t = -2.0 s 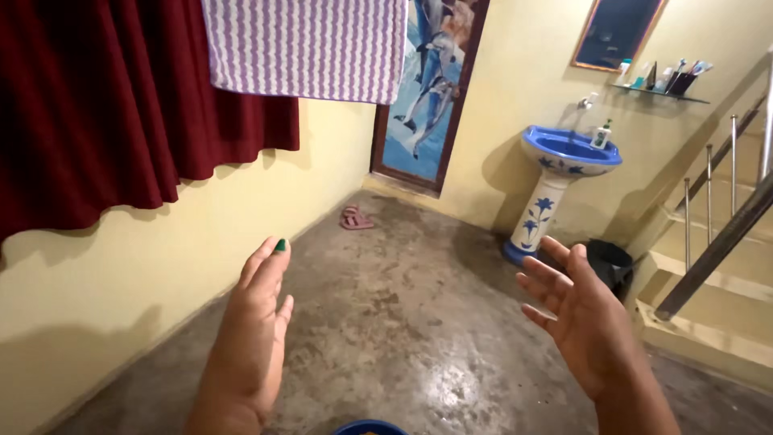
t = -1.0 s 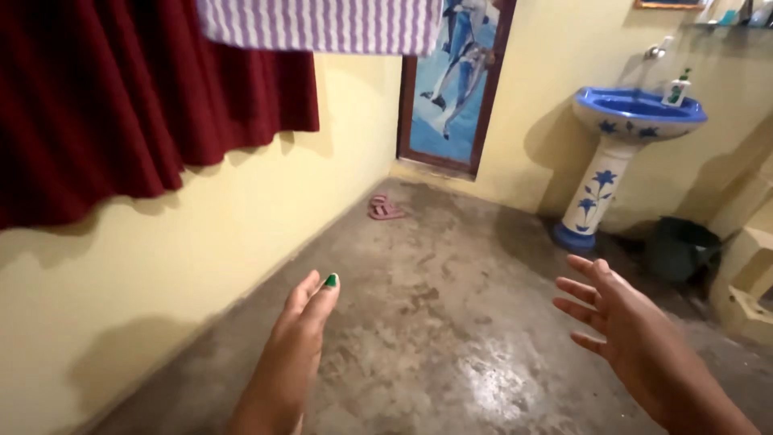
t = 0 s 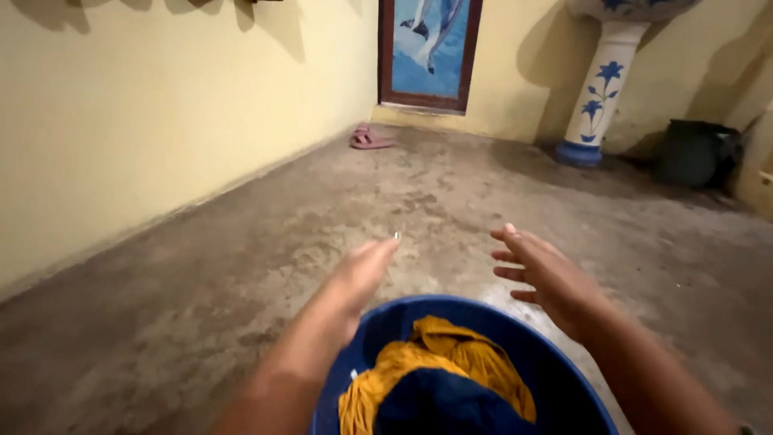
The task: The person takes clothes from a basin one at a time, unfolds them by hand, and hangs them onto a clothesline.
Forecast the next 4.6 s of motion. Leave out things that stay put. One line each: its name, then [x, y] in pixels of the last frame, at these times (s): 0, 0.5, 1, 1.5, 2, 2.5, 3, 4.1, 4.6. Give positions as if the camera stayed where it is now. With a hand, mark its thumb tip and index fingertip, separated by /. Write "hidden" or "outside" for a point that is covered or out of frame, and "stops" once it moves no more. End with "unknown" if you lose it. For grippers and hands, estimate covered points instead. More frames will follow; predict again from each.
navy blue garment: [441, 394] [441, 394] [441, 394] [448, 370] [441, 364] [434, 404] [448, 376] [422, 324] [418, 347]
left hand: [391, 239]/[398, 246] [403, 288]/[381, 285] [397, 346]/[371, 324] [420, 383]/[394, 335] [412, 370]/[405, 353] [416, 338]/[409, 333] [438, 347]/[431, 314] [388, 241]/[376, 227] [378, 285]/[379, 280]
right hand: [510, 226]/[496, 238] [493, 291]/[494, 301] [476, 361]/[495, 337] [472, 407]/[485, 350] [467, 392]/[476, 382] [439, 372]/[456, 359] [443, 305]/[463, 307] [511, 285]/[503, 278] [548, 391]/[530, 370]

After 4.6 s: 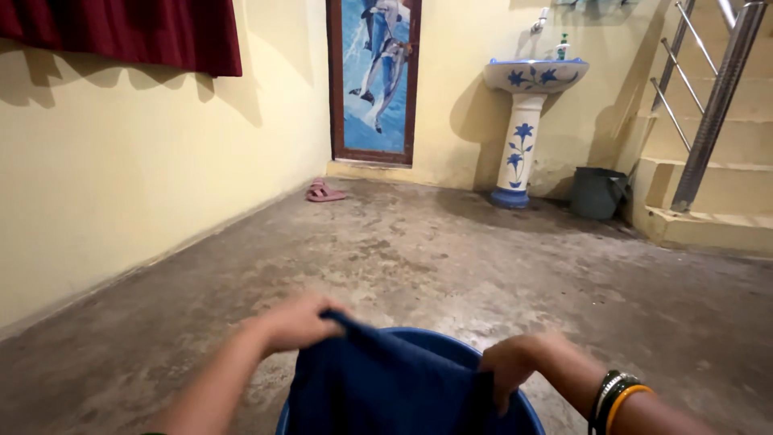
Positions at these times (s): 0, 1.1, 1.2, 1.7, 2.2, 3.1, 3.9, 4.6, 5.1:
navy blue garment: [384, 387] [405, 354] [403, 356] [431, 359] [417, 344] [391, 319] [401, 304] [417, 304] [404, 344]
left hand: [345, 336]/[345, 331] [307, 302]/[304, 293] [304, 306]/[301, 292] [384, 311]/[370, 320] [398, 342]/[359, 326] [289, 256]/[300, 243] [327, 274]/[316, 234] [326, 238]/[328, 248] [415, 292]/[420, 287]
right hand: [506, 414]/[490, 398] [482, 266]/[478, 261] [476, 266]/[472, 269] [433, 262]/[455, 275] [435, 225]/[430, 246] [476, 223]/[481, 229] [474, 234]/[473, 223] [495, 224]/[501, 233] [442, 310]/[430, 266]

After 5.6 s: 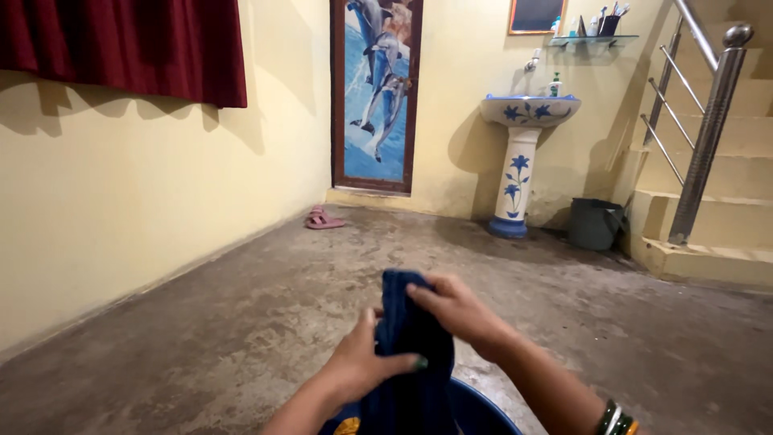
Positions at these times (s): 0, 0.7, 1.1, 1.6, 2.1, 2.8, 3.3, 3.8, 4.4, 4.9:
navy blue garment: [413, 360] [397, 375] [362, 394] [415, 366] [458, 348] [401, 363] [389, 355] [349, 390] [347, 363] [366, 402]
left hand: [415, 361]/[390, 313] [371, 326]/[364, 309] [367, 332]/[354, 325] [377, 416]/[381, 392] [359, 401]/[361, 390] [318, 314]/[329, 322] [292, 373]/[269, 354] [257, 316]/[231, 287] [352, 300]/[336, 266] [343, 319]/[352, 283]
right hand: [411, 290]/[399, 294] [429, 311]/[417, 275] [380, 386]/[366, 335] [437, 291]/[423, 279] [468, 261]/[453, 262] [462, 270]/[454, 263] [477, 266]/[465, 254] [463, 371]/[452, 361] [402, 367]/[399, 321] [414, 412]/[409, 403]

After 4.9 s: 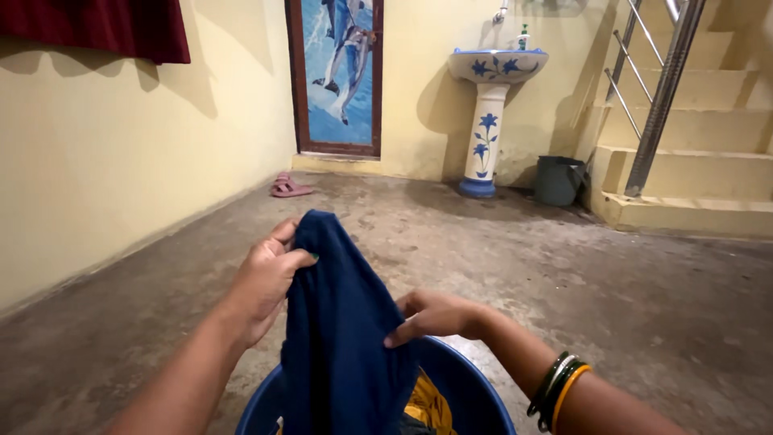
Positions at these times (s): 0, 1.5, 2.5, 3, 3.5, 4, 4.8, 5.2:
navy blue garment: [342, 338] [353, 293] outside outside hidden hidden hidden outside
left hand: [313, 258]/[322, 220] [281, 265]/[284, 234] [366, 24]/outside outside unknown
right hand: [390, 346]/[386, 338] [404, 226]/[400, 211] [479, 1]/outside outside unknown

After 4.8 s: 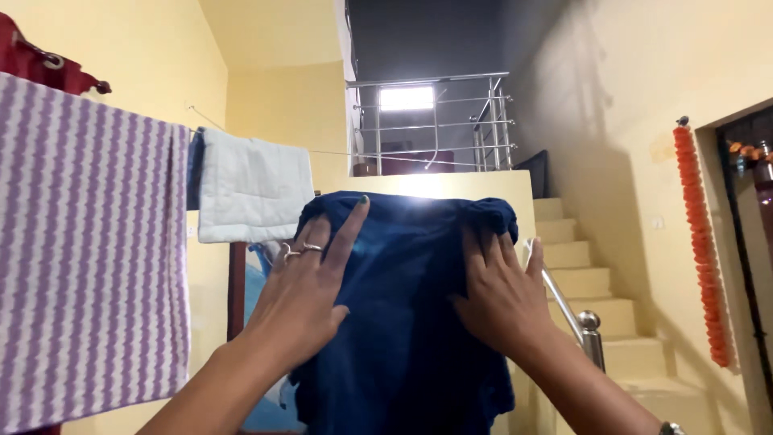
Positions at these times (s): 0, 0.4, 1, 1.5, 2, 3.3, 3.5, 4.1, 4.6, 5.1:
navy blue garment: [405, 314] [408, 299] [395, 273] [376, 258] [370, 230] [358, 159] [356, 150] [346, 145] [336, 169] [334, 177]
left hand: [343, 308]/[361, 198] [343, 279]/[383, 218] [368, 249]/[400, 212] [352, 239]/[384, 209] [348, 225]/[373, 199] [340, 162]/[337, 128] [322, 152]/[333, 120] [319, 147]/[328, 114] [310, 146]/[298, 135] [302, 157]/[306, 130]
right hand: [451, 297]/[469, 215] [446, 289]/[460, 227] [405, 251]/[436, 219] [371, 265]/[397, 232] [357, 225]/[382, 196] [353, 142]/[380, 123] [357, 139]/[382, 118] [354, 134]/[362, 127] [347, 145]/[351, 145] [358, 156]/[366, 141]

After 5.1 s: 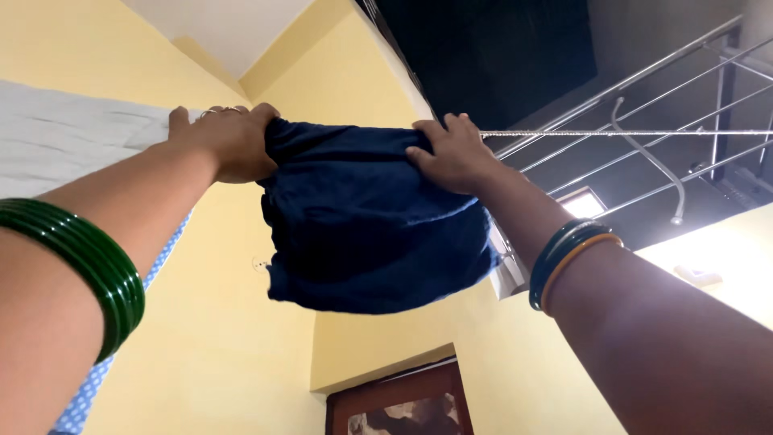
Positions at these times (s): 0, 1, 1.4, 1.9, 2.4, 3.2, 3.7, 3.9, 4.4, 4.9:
navy blue garment: [374, 215] [351, 200] [337, 205] [324, 201] [332, 204] [329, 184] [349, 171] [364, 168] [393, 178] [360, 177]
left hand: [265, 169]/[269, 120] [219, 132]/[205, 107] [202, 158]/[215, 147] [213, 179]/[219, 158] [235, 214]/[226, 178] [216, 136]/[223, 117] [245, 116]/[258, 104] [257, 126]/[266, 110] [277, 135]/[265, 106] [306, 184]/[307, 184]
right hand: [406, 149]/[417, 123] [418, 150]/[420, 134] [443, 144]/[435, 147] [429, 181]/[433, 192] [453, 199]/[466, 219] [414, 135]/[431, 116] [428, 114]/[409, 107] [453, 127]/[428, 118] [477, 150]/[476, 133] [453, 176]/[457, 188]

